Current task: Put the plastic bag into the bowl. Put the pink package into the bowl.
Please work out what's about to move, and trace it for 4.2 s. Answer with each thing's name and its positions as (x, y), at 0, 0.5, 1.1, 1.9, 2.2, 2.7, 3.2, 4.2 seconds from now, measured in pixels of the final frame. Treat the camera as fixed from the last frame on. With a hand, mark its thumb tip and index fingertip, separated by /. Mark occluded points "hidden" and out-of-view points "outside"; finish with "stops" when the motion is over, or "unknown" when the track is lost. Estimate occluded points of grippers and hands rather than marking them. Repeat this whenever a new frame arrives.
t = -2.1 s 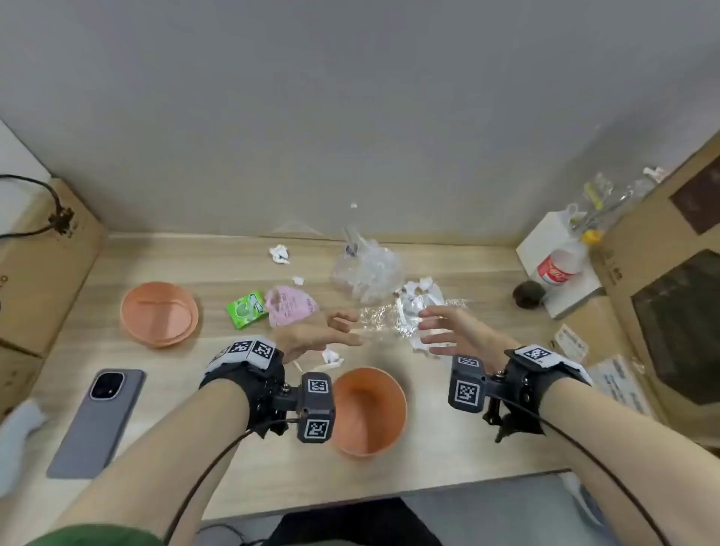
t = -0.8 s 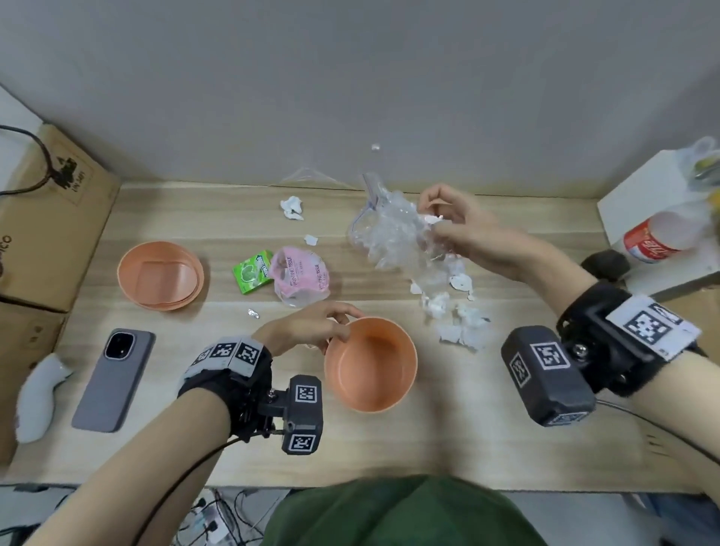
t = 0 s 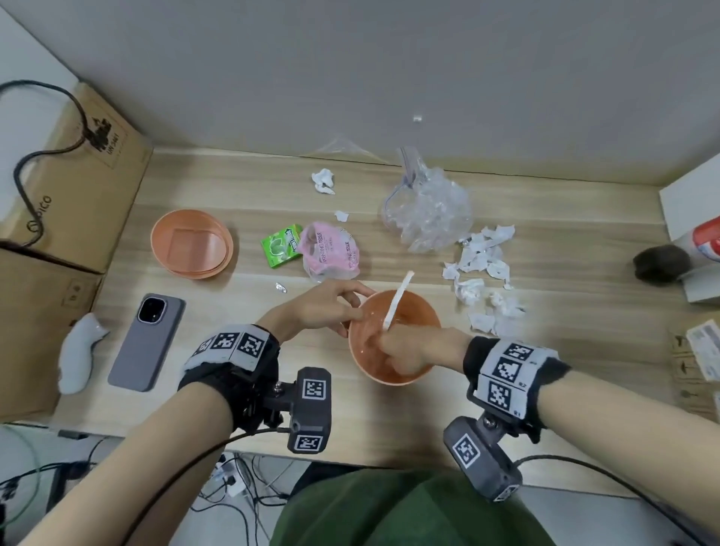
orange bowl: (394, 338) (390, 339) (379, 336) (371, 348) (371, 342) (370, 343) (373, 337) (350, 329)
crumpled translucent plastic bag: (428, 208) (428, 208) (410, 205) (374, 309) (366, 334) (368, 349) (372, 353) (352, 334)
left hand: (367, 314)/(380, 298) (368, 310)/(377, 297) (357, 311)/(363, 294) (338, 321)/(354, 305) (346, 321)/(356, 309) (339, 323)/(349, 308) (342, 326)/(348, 309) (318, 321)/(323, 306)
right hand: (391, 361)/(375, 359) (389, 311)/(378, 300) (411, 219)/(418, 171) (395, 295)/(366, 303) (374, 368)/(370, 356) (376, 343)/(334, 318) (370, 351)/(351, 333) (351, 265)/(335, 261)

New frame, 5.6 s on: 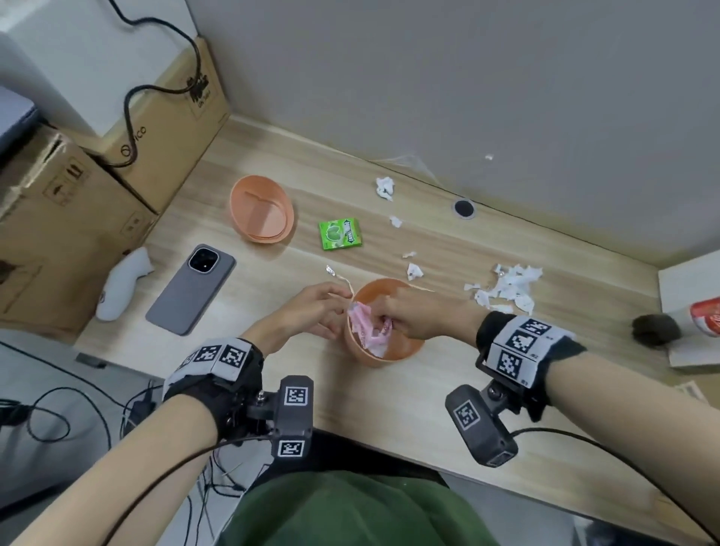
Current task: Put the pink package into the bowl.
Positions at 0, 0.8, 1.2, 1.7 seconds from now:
orange bowl: (385, 322) (388, 317) (374, 314) (320, 313)
pink package: (369, 328) (370, 321) (360, 322) (317, 319)
left hand: (349, 304)/(352, 300) (361, 309)/(362, 290) (341, 308)/(348, 286) (285, 309)/(292, 290)
right hand: (393, 323)/(383, 328) (375, 337)/(366, 336) (374, 322)/(353, 319) (350, 268)/(349, 224)

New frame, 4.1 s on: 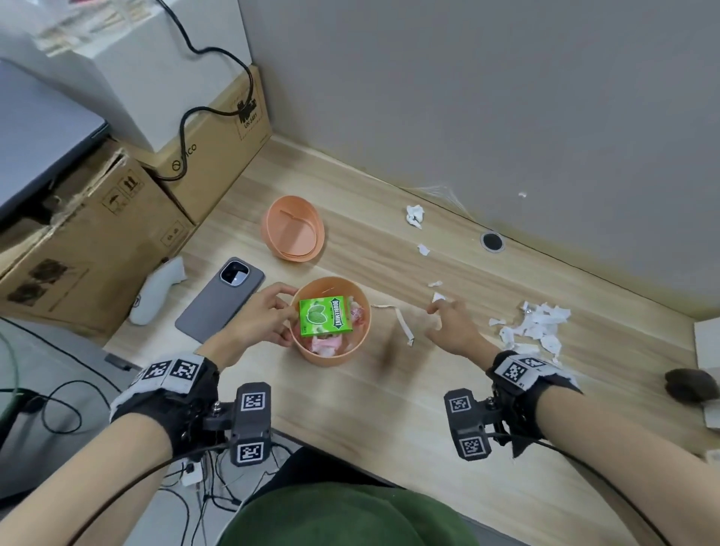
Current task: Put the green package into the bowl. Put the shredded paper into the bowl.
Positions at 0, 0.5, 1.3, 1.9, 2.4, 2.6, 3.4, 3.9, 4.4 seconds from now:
orange bowl: (331, 321) (345, 304) (368, 278) (374, 274) (369, 286) (357, 296) (339, 313) (371, 319) (403, 318)
small crumpled white paper wad: (415, 215) (415, 215) (417, 205) (426, 277) (412, 292) stops
thin white paper strip: (403, 324) (403, 324) (403, 324) (403, 324) (403, 324) (403, 324) (427, 337) (386, 333) (406, 315)
left hand: (296, 316)/(304, 298) (312, 297)/(316, 281) (340, 268)/(341, 253) (348, 264)/(348, 250) (341, 278)/(339, 265) (329, 288)/(328, 274) (307, 307)/(309, 291) (348, 308)/(343, 295) (383, 308)/(377, 293)
right hand: (430, 334)/(429, 317) (409, 331)/(400, 331) (396, 242)/(404, 215) (429, 271)/(420, 269) (430, 253)/(422, 238) (431, 313)/(449, 282) (426, 315)/(424, 315) (375, 301)/(370, 292) (423, 330)/(415, 338)

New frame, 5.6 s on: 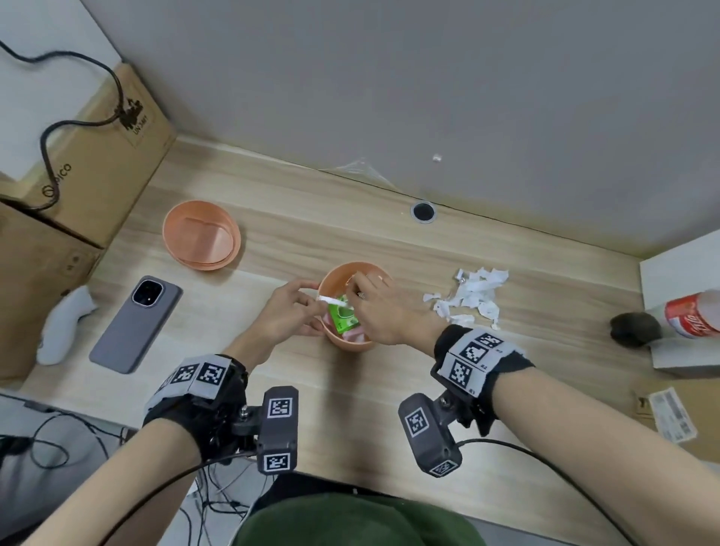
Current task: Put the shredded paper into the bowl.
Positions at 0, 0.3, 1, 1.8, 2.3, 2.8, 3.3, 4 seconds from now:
orange bowl: (354, 305) (359, 301) (369, 298) (366, 299) (369, 304) (376, 300) (371, 304) (369, 306)
pile of shredded white paper: (472, 296) (472, 296) (476, 306) (467, 304) (370, 292) (372, 298) stops
thin white paper strip: (332, 301) (339, 292) (373, 288) (373, 288) hidden hidden hidden hidden
bunch of white paper scraps: hidden hidden (477, 343) (477, 343) (477, 343) (477, 343) (480, 340) (475, 326)
left hand: (328, 306)/(324, 287) (336, 302)/(331, 284) (338, 292)/(342, 272) (339, 285)/(343, 275) (342, 294)/(347, 277) (347, 288)/(353, 271) (342, 292)/(349, 275) (340, 291)/(348, 275)
right hand: (346, 332)/(355, 290) (359, 323)/(350, 298) (477, 313)/(488, 283) (479, 290)/(470, 281) (377, 297)/(359, 274) (535, 393)/(539, 382) (505, 369)/(515, 354) (480, 335)/(485, 321)

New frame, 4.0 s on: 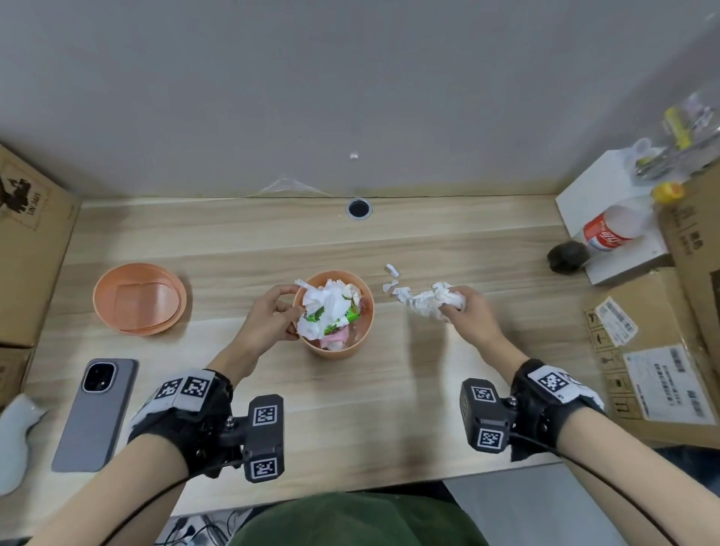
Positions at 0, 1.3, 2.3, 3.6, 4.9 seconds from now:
orange bowl: (334, 314) (337, 315) (337, 315) (300, 302) (254, 329)
bunch of white paper scraps: (435, 299) (333, 310) (333, 310) hidden hidden
small clump of white paper scraps: hidden (427, 298) (421, 298) (277, 302) hidden
left hand: (300, 309)/(304, 291) (294, 311)/(300, 302) (284, 309)/(291, 297) (266, 315)/(261, 302) (216, 349)/(210, 329)
right hand: (442, 306)/(443, 293) (494, 362)/(487, 360) (421, 305)/(423, 291) (276, 332)/(258, 323) (340, 355)/(337, 358)

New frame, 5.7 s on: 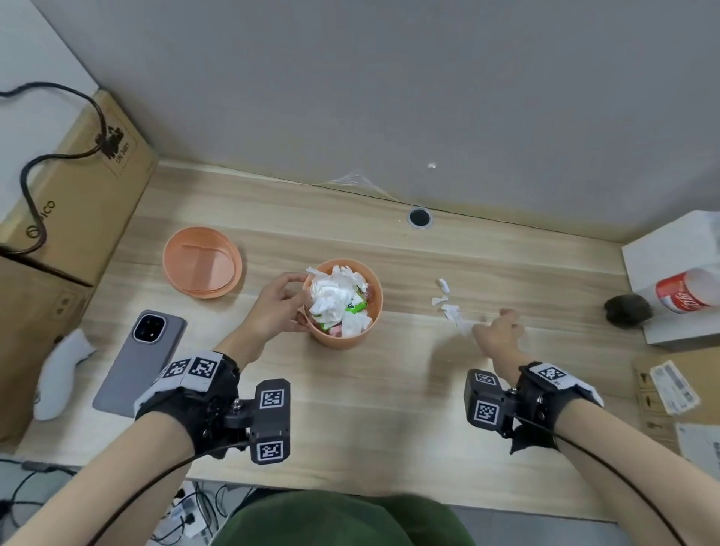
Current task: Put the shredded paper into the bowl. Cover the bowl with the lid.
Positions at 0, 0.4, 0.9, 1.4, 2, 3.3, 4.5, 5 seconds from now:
orange bowl: (343, 303) (347, 295) (350, 293) (362, 297) (351, 312) (356, 320) (339, 318) (336, 317)
orange lid: (202, 262) (202, 262) (202, 262) (202, 262) (202, 262) (202, 262) (206, 256) (309, 188)
pile of shredded white paper: (335, 297) (335, 297) (335, 297) (335, 297) (335, 297) (355, 330) (331, 315) (331, 315)
small white paper shreds: (447, 304) (444, 298) (437, 322) (391, 265) hidden hidden hidden hidden
left hand: (311, 296)/(312, 280) (318, 284)/(322, 274) (318, 286)/(321, 273) (331, 288)/(333, 274) (319, 305)/(323, 288) (280, 321)/(287, 309) (205, 286)/(208, 296) (298, 233)/(314, 246)
right hand: (476, 328)/(494, 314) (452, 304)/(452, 287) (448, 322)/(439, 319) (386, 278)/(386, 267) (436, 353)/(435, 335) (335, 325)/(336, 307) (359, 289)/(357, 288) (380, 232)/(378, 236)

